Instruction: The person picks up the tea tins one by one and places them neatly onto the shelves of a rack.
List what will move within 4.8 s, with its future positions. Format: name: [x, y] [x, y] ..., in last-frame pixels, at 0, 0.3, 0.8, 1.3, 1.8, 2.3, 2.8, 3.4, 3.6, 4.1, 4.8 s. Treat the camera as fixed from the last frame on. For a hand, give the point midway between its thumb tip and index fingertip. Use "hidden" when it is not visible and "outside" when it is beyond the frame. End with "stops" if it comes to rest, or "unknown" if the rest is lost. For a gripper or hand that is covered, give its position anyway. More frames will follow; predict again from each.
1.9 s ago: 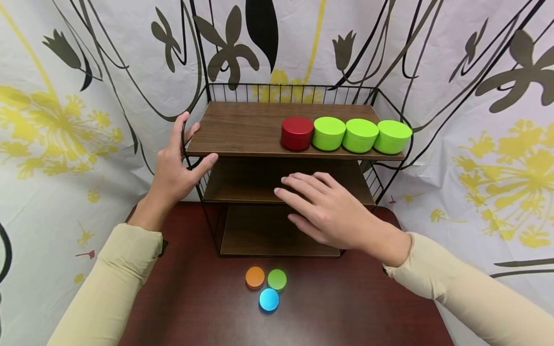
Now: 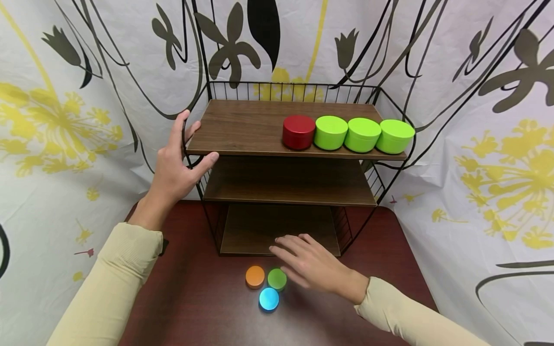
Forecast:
right hand: [280, 259] [284, 264] [283, 271] [285, 273] [284, 276] [283, 277] [282, 281] [279, 284] stops

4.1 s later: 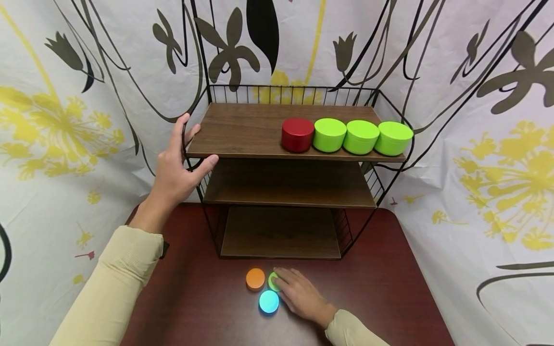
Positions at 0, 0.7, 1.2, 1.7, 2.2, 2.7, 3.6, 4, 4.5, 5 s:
lime green round tea tin: [277, 282] [277, 281] [277, 282] [276, 282] [275, 281] [275, 281] [269, 277] [268, 273] [267, 264] [268, 259]
right hand: [279, 287] [279, 287] [279, 286] [278, 286] [277, 285] [277, 285] [270, 281] [269, 276] [269, 268] [269, 263]

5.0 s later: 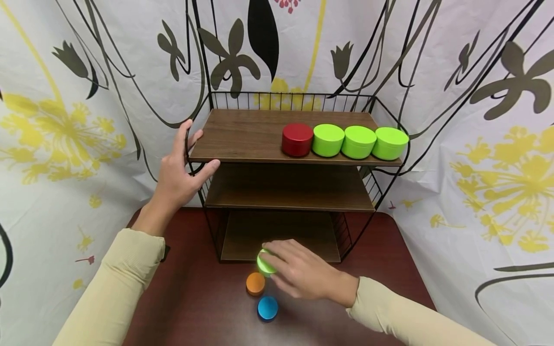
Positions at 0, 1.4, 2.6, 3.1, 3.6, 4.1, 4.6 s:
lime green round tea tin: [268, 261] [265, 227] [255, 180] [258, 157] [261, 146] [263, 141] [266, 141]
right hand: [269, 265] [267, 230] [256, 182] [259, 157] [260, 143] [261, 139] [264, 137]

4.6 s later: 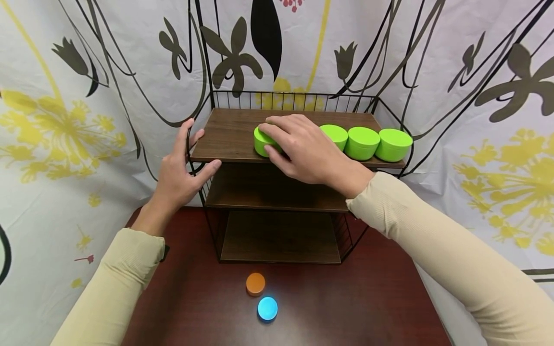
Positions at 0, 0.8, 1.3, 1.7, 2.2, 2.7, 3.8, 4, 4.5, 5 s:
right hand: [266, 137] [264, 141] [259, 170] [257, 203] [257, 234] [254, 260] [260, 300] [261, 302] [265, 311] [267, 316]

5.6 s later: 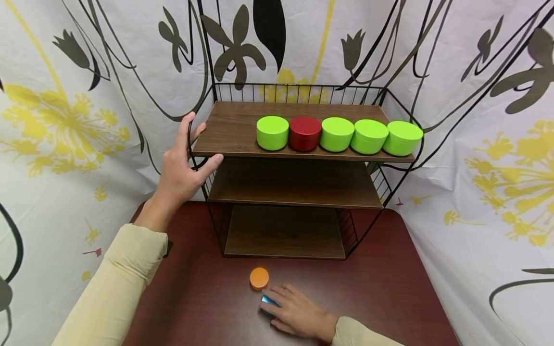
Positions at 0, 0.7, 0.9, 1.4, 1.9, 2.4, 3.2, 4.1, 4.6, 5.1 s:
blue round tea tin: [271, 304] [271, 304] [271, 304] [271, 304] [271, 303] [269, 302] [266, 298] [256, 277] [257, 264] [255, 251]
right hand: [269, 314] [269, 314] [269, 315] [269, 314] [268, 313] [268, 314] [264, 305] [257, 284] [260, 271] [255, 258]

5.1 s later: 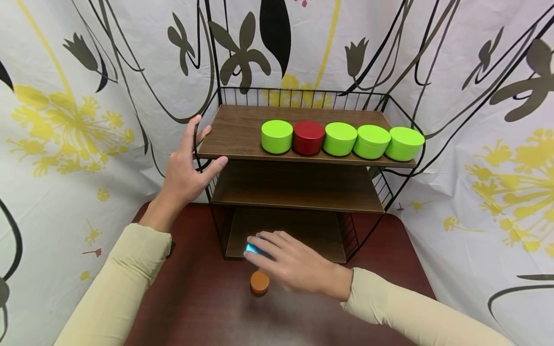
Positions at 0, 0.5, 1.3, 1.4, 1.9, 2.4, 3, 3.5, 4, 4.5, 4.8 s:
blue round tea tin: [258, 252] [254, 238] [251, 217] [251, 215] [249, 201] [246, 183] [247, 161] [245, 150] [242, 143] [244, 139] [242, 138]
right hand: [258, 259] [253, 247] [249, 229] [249, 227] [247, 211] [244, 193] [245, 172] [242, 156] [237, 143] [238, 138] [236, 137]

